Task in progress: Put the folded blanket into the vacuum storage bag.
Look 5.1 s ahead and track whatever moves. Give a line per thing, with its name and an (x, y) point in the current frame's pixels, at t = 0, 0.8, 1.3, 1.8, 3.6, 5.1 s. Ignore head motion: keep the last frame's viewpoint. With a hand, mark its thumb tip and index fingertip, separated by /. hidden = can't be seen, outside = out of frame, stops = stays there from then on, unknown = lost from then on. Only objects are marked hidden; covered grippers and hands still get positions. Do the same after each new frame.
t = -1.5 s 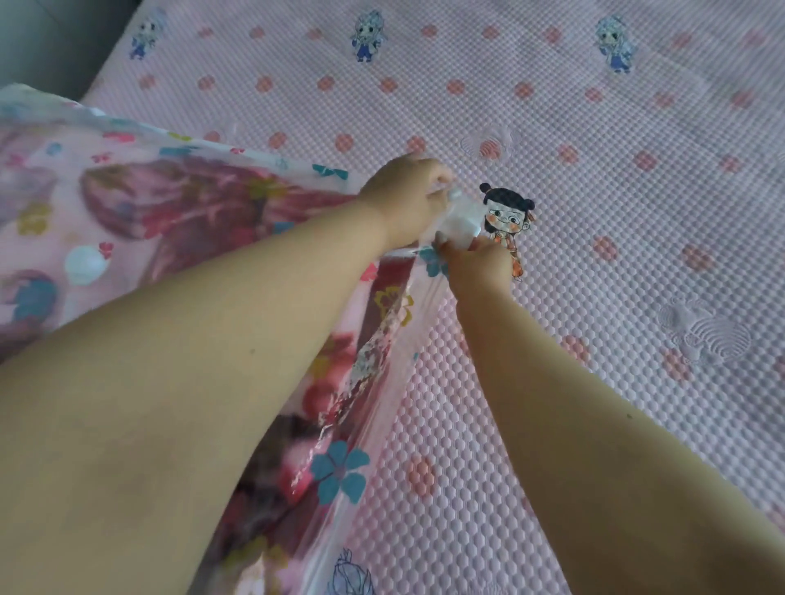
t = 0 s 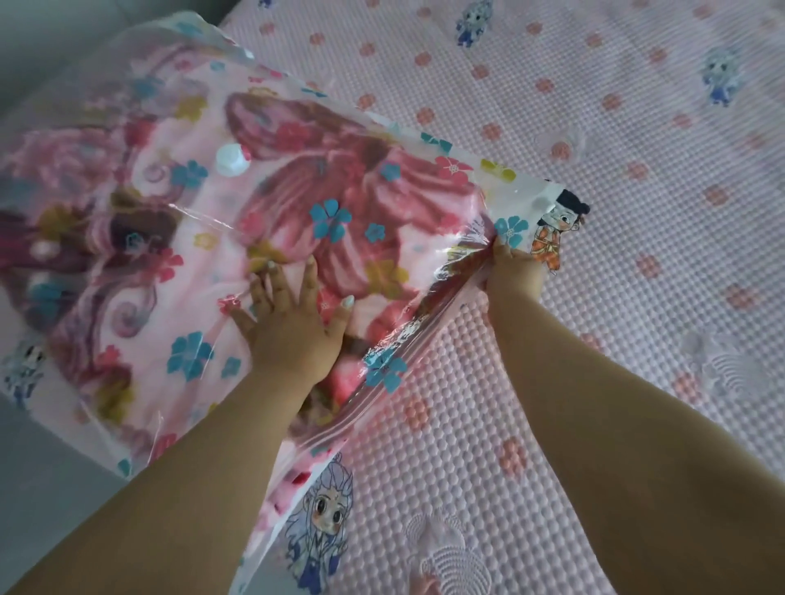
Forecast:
clear flower-print vacuum storage bag: (227, 233) (472, 207) (586, 228) (582, 302) (565, 437) (551, 410)
folded pink floral blanket: (227, 233) (493, 209) (638, 241) (635, 344) (574, 535) hidden
left hand: (344, 296)/(306, 255) (582, 298)/(559, 244) (674, 355)/(671, 292) (623, 471)/(637, 398) (392, 529)/(403, 538) (464, 549)/(471, 544)
right hand: (495, 240)/(488, 260) (781, 335)/(767, 349) outside outside (500, 561)/(524, 510) unknown

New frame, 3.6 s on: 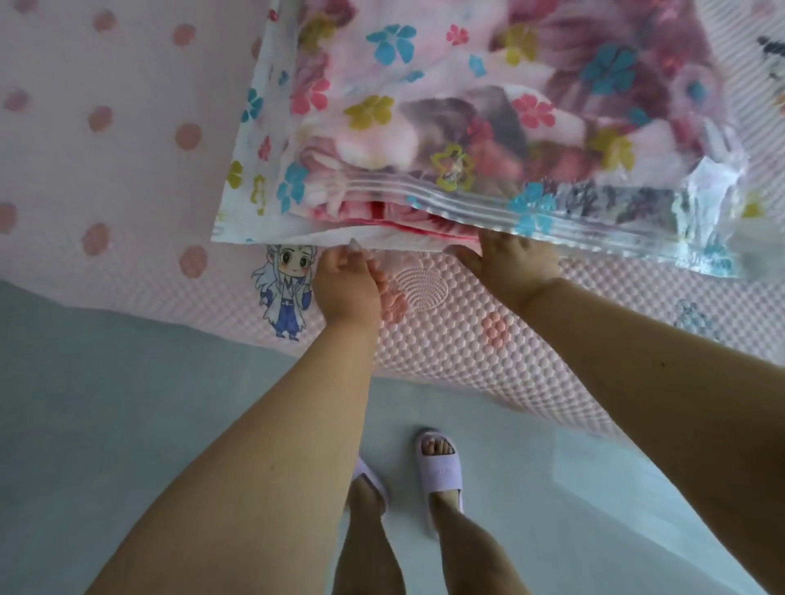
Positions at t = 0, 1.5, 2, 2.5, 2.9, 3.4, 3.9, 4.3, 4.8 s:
clear flower-print vacuum storage bag: (491, 86) (479, 85) (443, 103) (467, 88) (484, 71) (529, 6) outside outside outside
folded pink floral blanket: (497, 86) hidden hidden (460, 80) (496, 61) outside outside outside outside
left hand: (352, 242)/(363, 250) (420, 265)/(425, 258) (413, 268)/(421, 260) (410, 265)/(419, 261) (413, 268)/(421, 259) (496, 256)/(516, 246) (471, 33)/outside (441, 86)/(413, 62) (448, 106)/(424, 48)

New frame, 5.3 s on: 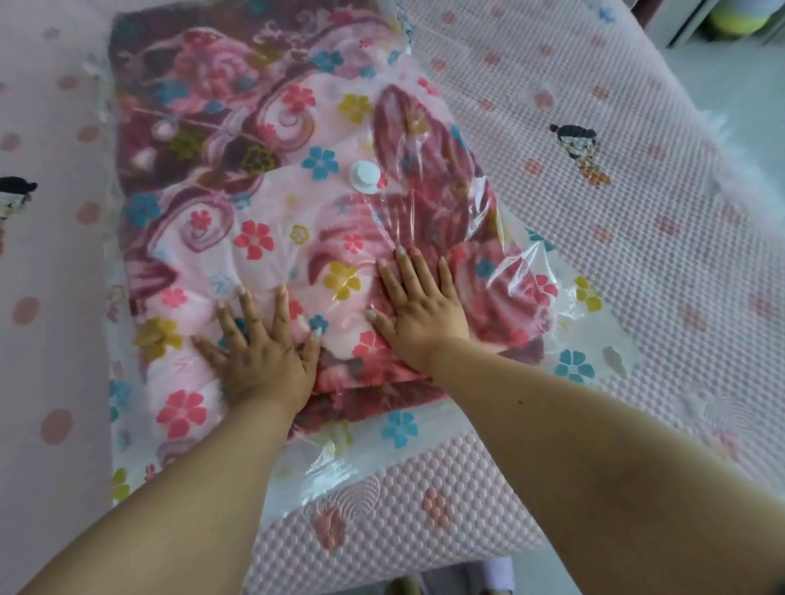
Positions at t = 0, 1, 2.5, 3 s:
clear flower-print vacuum storage bag: (313, 221) (374, 203) (402, 258) (403, 265)
folded pink floral blanket: (313, 209) (410, 258) stops
left hand: (313, 326)/(271, 284) (594, 333)/(579, 328) (611, 343)/(609, 341) (605, 339)/(604, 348)
right hand: (370, 305)/(385, 255) (586, 304)/(616, 325) (620, 331)/(636, 352) (612, 342)/(617, 356)

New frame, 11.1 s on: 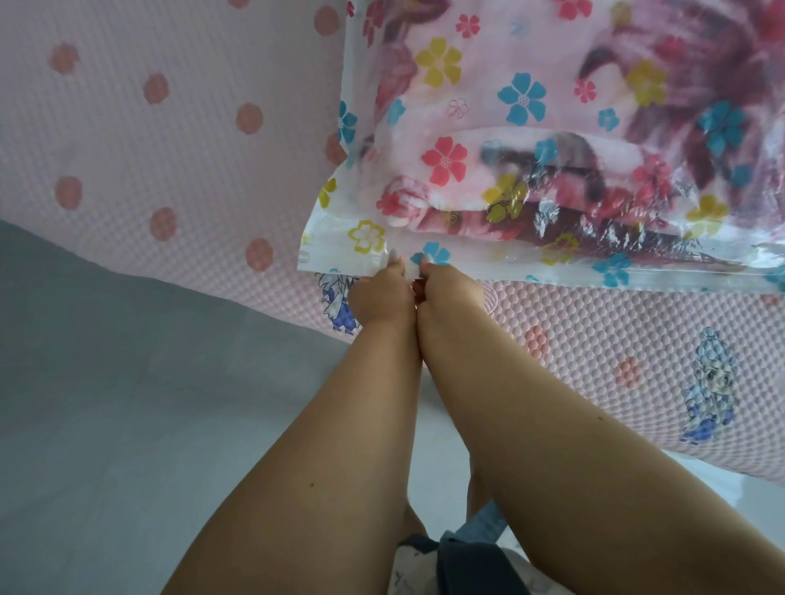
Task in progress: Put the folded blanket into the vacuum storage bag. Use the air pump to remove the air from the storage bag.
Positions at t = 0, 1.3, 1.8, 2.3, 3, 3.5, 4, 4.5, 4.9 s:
clear flower-print vacuum storage bag: (552, 104) hidden hidden (552, 70) (537, 36) (494, 42) (475, 60) (475, 65) outside
folded pink floral blanket: (558, 98) (558, 98) (558, 98) (558, 98) outside (529, 12) (492, 42) (481, 57) outside

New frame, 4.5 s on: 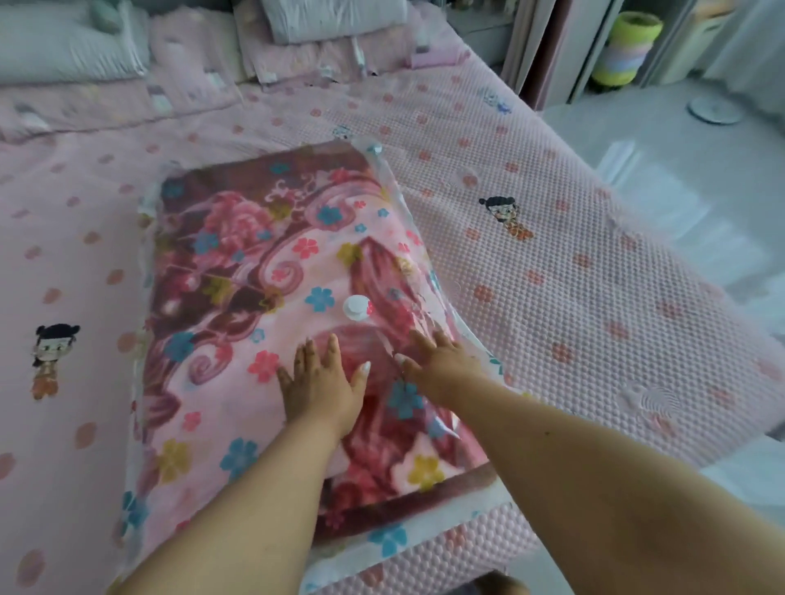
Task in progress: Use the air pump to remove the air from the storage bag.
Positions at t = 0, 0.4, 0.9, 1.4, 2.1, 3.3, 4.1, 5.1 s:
clear flower-print vacuum storage bag: (294, 325) (411, 113) stops
folded pink floral blanket: (294, 319) (299, 223) stops
left hand: (362, 359)/(327, 331) (510, 236)/(461, 206) outside outside outside outside/(627, 7) (513, 9)/(500, 22) (456, 53)/(449, 68)
right hand: (398, 353)/(412, 323) (550, 220)/(571, 195) outside outside outside outside outside (443, 63)/(424, 57)

